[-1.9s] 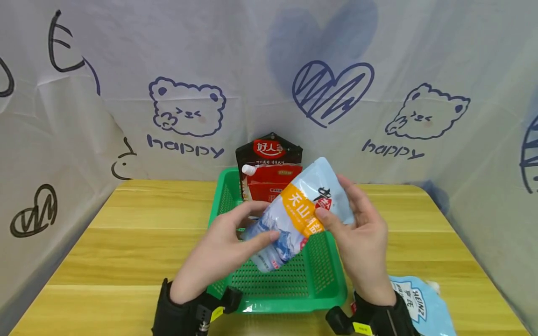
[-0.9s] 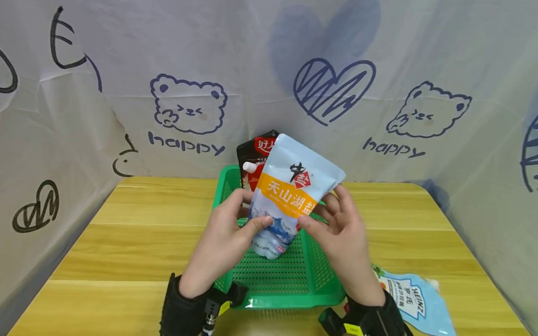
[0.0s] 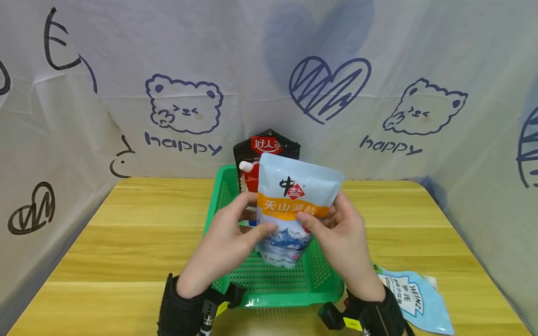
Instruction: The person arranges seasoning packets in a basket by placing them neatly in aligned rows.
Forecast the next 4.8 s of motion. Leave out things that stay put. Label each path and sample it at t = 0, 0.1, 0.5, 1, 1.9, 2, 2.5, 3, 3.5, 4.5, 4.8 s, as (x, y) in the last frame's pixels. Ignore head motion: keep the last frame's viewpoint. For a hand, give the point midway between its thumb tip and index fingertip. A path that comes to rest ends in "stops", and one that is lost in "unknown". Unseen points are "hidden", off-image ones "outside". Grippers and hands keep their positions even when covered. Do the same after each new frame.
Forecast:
light blue salt pouch with orange band: (293, 209) (290, 213) (280, 227) (271, 235) (268, 247) (267, 247) (263, 254) stops
blue Heinz salad dressing pouch: (403, 297) (403, 297) (403, 297) (403, 297) (403, 297) (403, 297) (403, 297) (403, 297) (403, 297) (389, 297) (391, 296)
left hand: (271, 210) (268, 204) (257, 194) (256, 208) (251, 217) (251, 218) (249, 208) (215, 212) (215, 219) stops
right hand: (300, 199) (296, 202) (286, 213) (287, 216) (281, 226) (280, 224) (287, 217) (339, 196) (370, 222) (368, 280) (369, 279)

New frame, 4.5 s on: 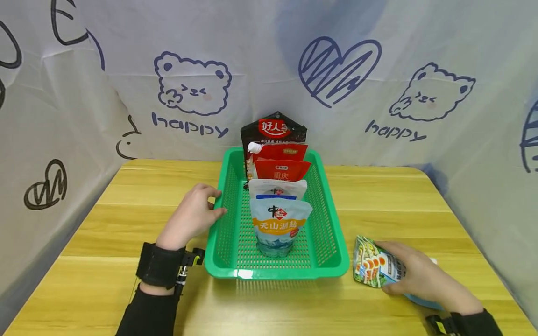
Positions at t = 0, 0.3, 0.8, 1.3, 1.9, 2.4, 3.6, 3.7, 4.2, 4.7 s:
blue Heinz salad dressing pouch: (397, 270) (398, 269) (399, 262) (401, 236) (327, 234) (310, 214) (304, 231) (301, 229) (295, 204) (297, 197)
left hand: (224, 201) (224, 201) (224, 200) (224, 201) (223, 201) (219, 182) (265, 206) (262, 203) (245, 186) (241, 185)
right hand: (369, 261) (371, 260) (375, 249) (370, 215) (308, 207) (292, 208) (280, 223) (281, 219) (317, 178) (312, 180)

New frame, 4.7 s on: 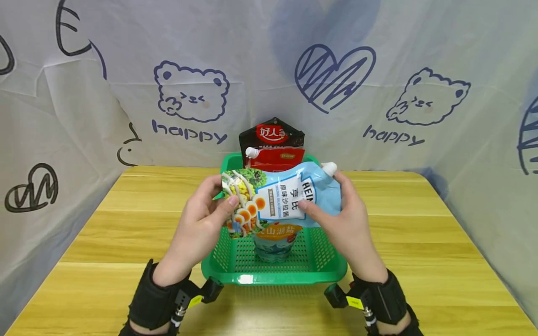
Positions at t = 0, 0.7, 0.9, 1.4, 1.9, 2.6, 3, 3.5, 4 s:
blue Heinz salad dressing pouch: (282, 200) (288, 208) (285, 218) (281, 227) (280, 209) (283, 221) (283, 231) (283, 240) (278, 251)
left hand: (237, 190) (244, 195) (252, 211) (257, 220) (254, 214) (258, 204) (260, 206) (263, 220) (260, 235)
right hand: (308, 184) (317, 189) (312, 195) (305, 201) (305, 193) (302, 204) (294, 215) (297, 215) (293, 231)

